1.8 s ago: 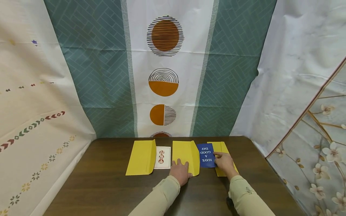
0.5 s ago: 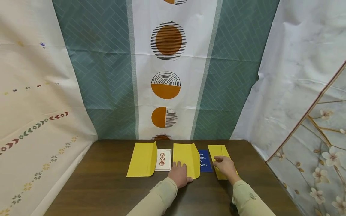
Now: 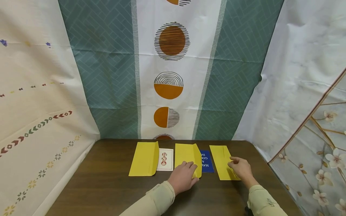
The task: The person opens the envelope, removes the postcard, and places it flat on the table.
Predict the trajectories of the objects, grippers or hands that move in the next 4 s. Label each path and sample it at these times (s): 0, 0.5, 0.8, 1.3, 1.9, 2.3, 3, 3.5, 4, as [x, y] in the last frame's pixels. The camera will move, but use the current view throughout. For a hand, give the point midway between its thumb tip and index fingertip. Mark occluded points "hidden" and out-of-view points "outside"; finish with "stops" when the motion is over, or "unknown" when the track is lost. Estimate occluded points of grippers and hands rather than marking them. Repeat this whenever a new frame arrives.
left hand: [196, 174] [218, 188] [224, 191] [226, 186] [225, 190] stops
right hand: [229, 161] [232, 162] [231, 163] [231, 164] [231, 165] [231, 165] [232, 164] [234, 162] [243, 163]

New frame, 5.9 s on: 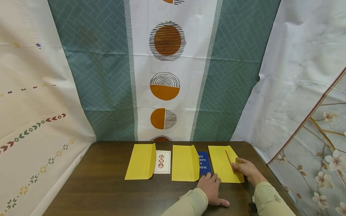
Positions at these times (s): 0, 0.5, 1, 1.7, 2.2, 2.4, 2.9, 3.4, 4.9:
orange postcard: [229, 161] [230, 160] [230, 161] [231, 160] [231, 161] [232, 162] [234, 161] [237, 161] [249, 165]
right hand: [233, 162] [232, 162] [233, 162] [235, 161] [233, 166] [235, 166] [239, 165] [245, 162] [260, 171]

